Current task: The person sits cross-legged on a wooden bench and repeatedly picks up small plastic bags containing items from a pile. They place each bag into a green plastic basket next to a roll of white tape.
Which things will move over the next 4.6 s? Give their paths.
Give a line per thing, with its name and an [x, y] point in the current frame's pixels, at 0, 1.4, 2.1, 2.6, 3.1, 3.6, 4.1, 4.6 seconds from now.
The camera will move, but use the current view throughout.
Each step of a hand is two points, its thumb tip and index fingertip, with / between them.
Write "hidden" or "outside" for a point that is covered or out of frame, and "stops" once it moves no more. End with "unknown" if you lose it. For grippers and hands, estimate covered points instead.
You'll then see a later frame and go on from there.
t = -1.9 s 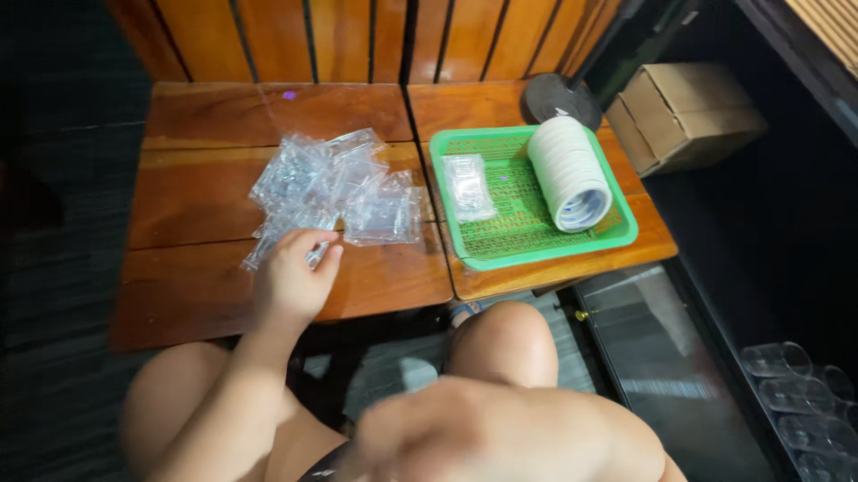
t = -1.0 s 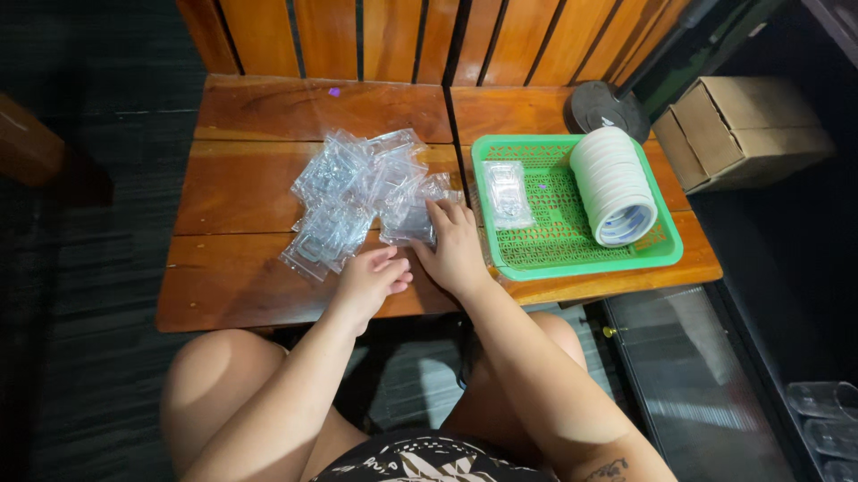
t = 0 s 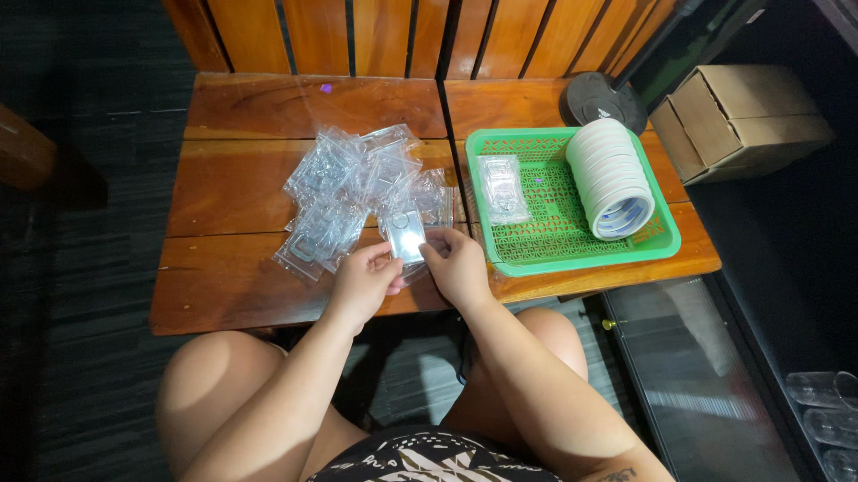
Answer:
clear plastic bag with metal item: [405, 237] [392, 229] [493, 185] [510, 178] [504, 182] stops
left hand: [401, 261]/[387, 247] [397, 245]/[400, 239] [485, 196]/[473, 173] [506, 162]/[500, 164] [497, 182]/[493, 191] [501, 190]/[499, 178] [327, 206]/[323, 191] [320, 247]/[304, 229]
right hand: [421, 248]/[426, 239] [411, 253]/[402, 248] [504, 200]/[516, 173] [524, 184]/[529, 164] [518, 186]/[520, 171] [522, 181]/[528, 164] [413, 224]/[415, 220] [342, 277]/[342, 253]

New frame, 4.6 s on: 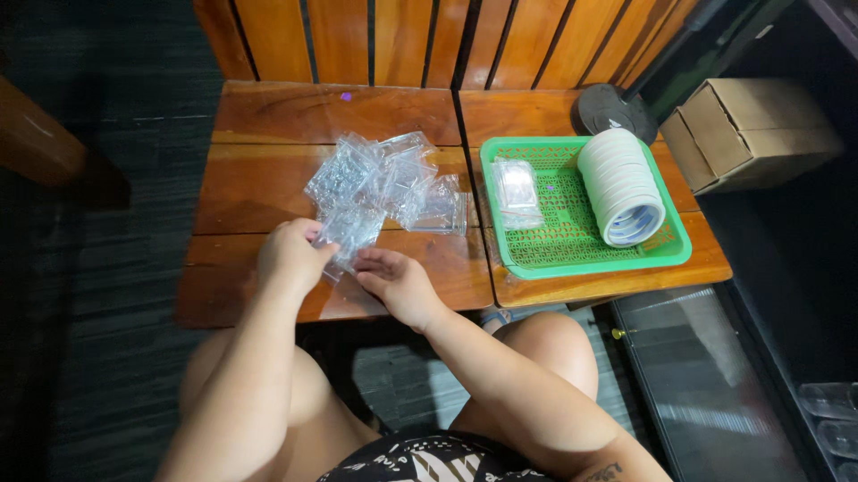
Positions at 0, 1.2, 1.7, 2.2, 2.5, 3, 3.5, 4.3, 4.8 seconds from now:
clear plastic bag with metal item: [345, 240] [386, 224] [402, 219] [416, 211] [475, 183] [564, 166] [576, 169] [550, 194] [548, 198]
left hand: [337, 249]/[322, 232] [386, 246]/[374, 233] [396, 241]/[387, 230] [409, 223]/[393, 209] [470, 203]/[452, 190] [561, 193]/[541, 179] [569, 192]/[566, 186] [575, 189]/[553, 207] [564, 194]/[562, 201]
right hand: [358, 279]/[358, 255] [401, 257]/[407, 237] [408, 251]/[415, 234] [421, 242]/[424, 234] [486, 220]/[489, 220] [567, 206]/[576, 201] [582, 214]/[580, 202] [560, 217]/[561, 219] [552, 218]/[556, 220]

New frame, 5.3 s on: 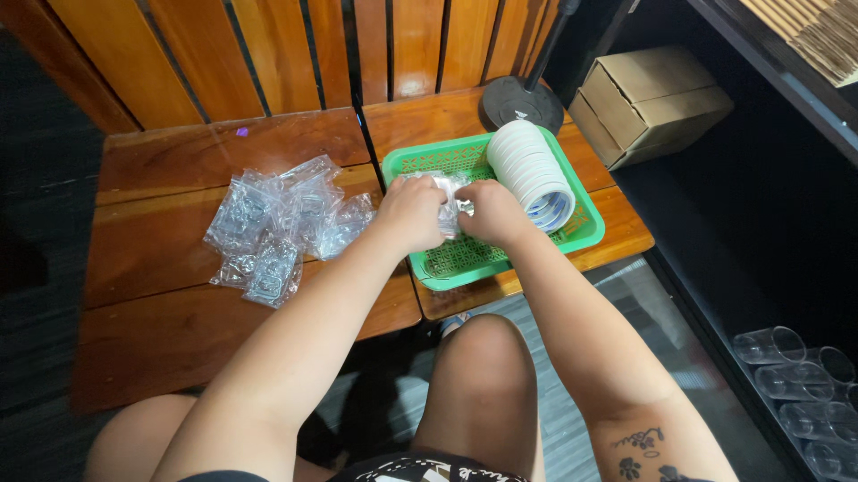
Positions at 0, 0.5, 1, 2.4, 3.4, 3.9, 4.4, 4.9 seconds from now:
clear plastic bag with metal item: [272, 272] [272, 272] [272, 272] [268, 273] [274, 274] [281, 268] [281, 272] [294, 249]
left hand: [442, 236]/[445, 206] [442, 231]/[439, 199] [439, 218]/[435, 207] [258, 289]/[250, 270] [281, 280]/[270, 269] [298, 276]/[293, 267] [295, 264]/[285, 261] [300, 245]/[289, 244]
right hand: [460, 216]/[457, 200] [475, 205]/[454, 186] [473, 212]/[459, 191] [320, 282]/[314, 267] [308, 292]/[308, 258] [312, 286]/[318, 254] [306, 271]/[313, 258] [310, 267]/[318, 266]

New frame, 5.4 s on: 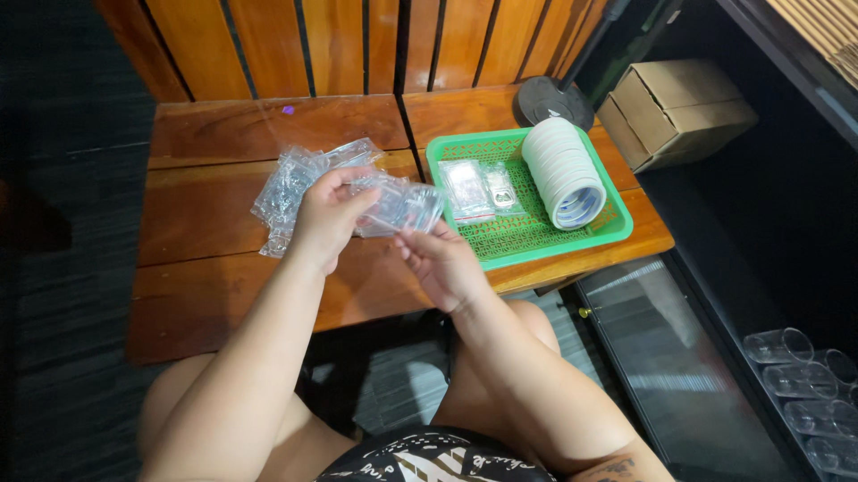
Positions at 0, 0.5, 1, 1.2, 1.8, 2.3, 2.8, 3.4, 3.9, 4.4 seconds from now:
clear plastic bag with metal item: [398, 205] [459, 185] [498, 156] [510, 153] [497, 173] [497, 179] [495, 177] [499, 183] stops
left hand: [383, 190]/[368, 169] [447, 201]/[432, 172] [489, 191]/[475, 167] [491, 191]/[492, 167] [500, 203]/[496, 204] [501, 211]/[491, 214] [498, 212]/[493, 208] [389, 216]/[387, 202] [332, 234]/[329, 226] [347, 245]/[343, 224]
right hand: [403, 230]/[408, 220] [484, 191]/[487, 193] [499, 189]/[510, 174] [518, 176]/[530, 159] [517, 187]/[515, 167] [513, 194]/[499, 182] [507, 198]/[497, 182] [458, 194]/[455, 172] [374, 242]/[370, 223] [364, 240]/[359, 217]

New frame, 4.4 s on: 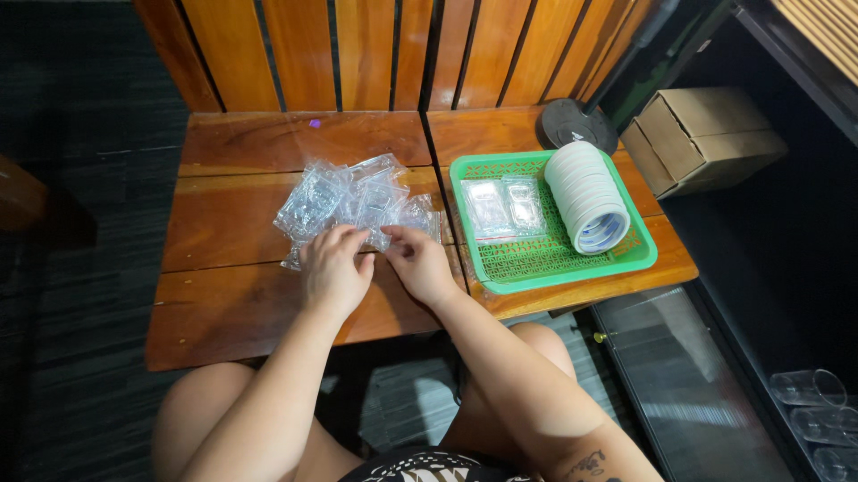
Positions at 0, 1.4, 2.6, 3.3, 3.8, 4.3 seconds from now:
clear plastic bag with metal item: [375, 217] [379, 223] [378, 225] [485, 199] [529, 194] [529, 201]
left hand: [371, 257]/[367, 236] [372, 250]/[374, 228] [354, 221]/[352, 208] [470, 171]/[461, 160] [513, 177]/[515, 159] [523, 181]/[530, 179]
right hand: [387, 253]/[384, 231] [398, 251]/[393, 237] [401, 240]/[404, 219] [500, 226]/[514, 209] [545, 214]/[546, 207] [532, 224]/[531, 213]

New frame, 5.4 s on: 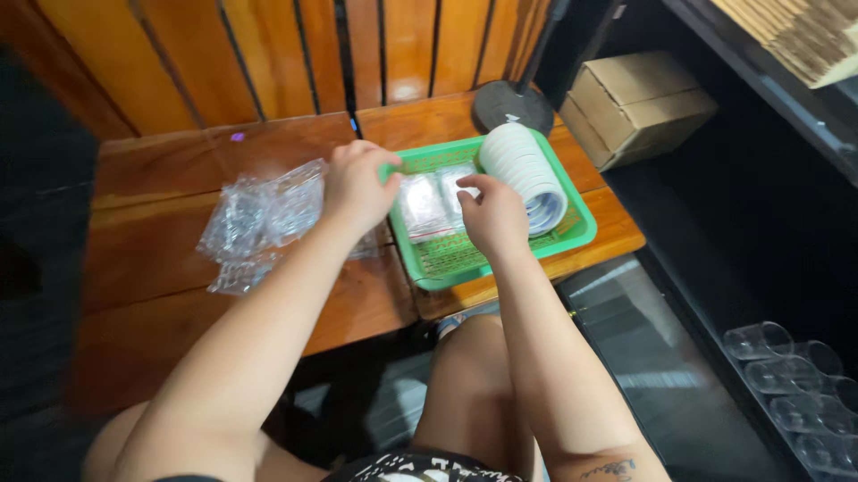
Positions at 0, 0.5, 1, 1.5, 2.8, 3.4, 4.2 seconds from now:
clear plastic bag with metal item: [335, 234] [335, 234] [335, 234] [335, 234] [328, 249] [326, 256] [321, 251]
left hand: [394, 181]/[396, 165] [304, 264]/[301, 255] [322, 269]/[314, 252] [323, 270]/[306, 251] [295, 253]/[302, 243] [300, 259]/[303, 254] [310, 259]/[303, 254]
right hand: [464, 196]/[460, 186] [352, 263]/[336, 250] [345, 268]/[357, 230] [348, 269]/[368, 230] [354, 258]/[364, 225] [348, 258]/[353, 233] [341, 265]/[344, 258]

